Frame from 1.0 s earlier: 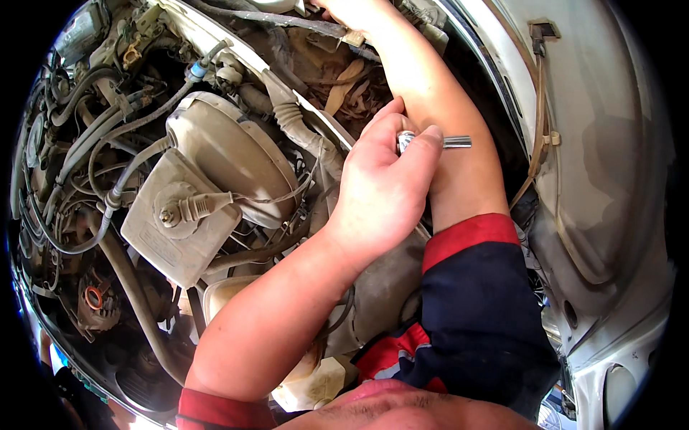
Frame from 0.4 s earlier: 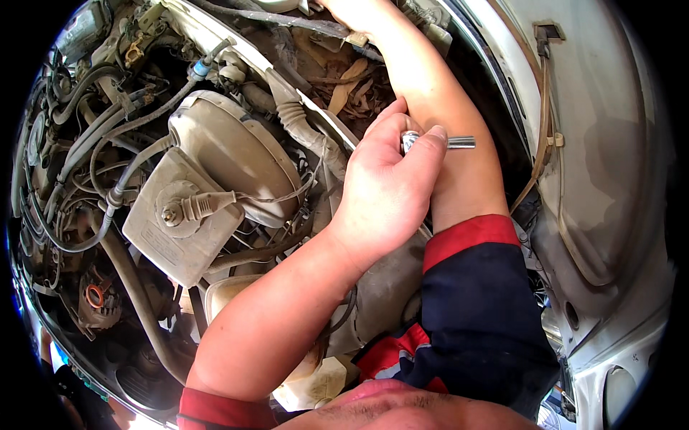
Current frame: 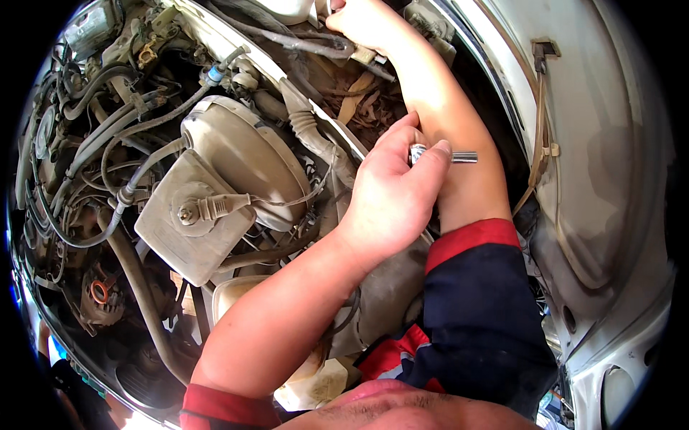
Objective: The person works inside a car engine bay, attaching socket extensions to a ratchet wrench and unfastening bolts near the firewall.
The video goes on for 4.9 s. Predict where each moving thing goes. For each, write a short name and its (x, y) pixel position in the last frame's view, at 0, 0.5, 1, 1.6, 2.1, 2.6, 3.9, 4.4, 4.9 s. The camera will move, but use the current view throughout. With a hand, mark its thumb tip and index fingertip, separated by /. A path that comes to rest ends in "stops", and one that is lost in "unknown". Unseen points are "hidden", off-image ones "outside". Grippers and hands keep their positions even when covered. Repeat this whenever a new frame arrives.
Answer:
chrome ratchet wrench with socket: (439, 157) (447, 168) (441, 162) (441, 160) (442, 159) (450, 173) (457, 195) (461, 196) (464, 198)
grey cable with plug connector: (364, 55) (364, 55) (364, 55) (364, 55) (364, 55) (349, 60) (357, 47) (353, 42) (359, 28)
metal wiper motor: (433, 32) (433, 32) (433, 32) (433, 32) (433, 32) (433, 32) (431, 29) (411, 87) (415, 81)
left hand: (440, 144)/(435, 159) (449, 156)/(438, 173) (446, 152)/(438, 162) (444, 152)/(442, 157) (444, 149)/(434, 168) (453, 163)/(441, 176) (466, 168)/(458, 194) stops
right hand: (331, 16)/(320, 10) (343, 46)/(339, 35) (323, 30)/(314, 29) (333, 21)/(327, 27) (335, 21)/(325, 26) (329, 86)/(346, 43) (333, 20)/(330, 30) (318, 32)/(326, 27) (334, 5)/(324, 11)

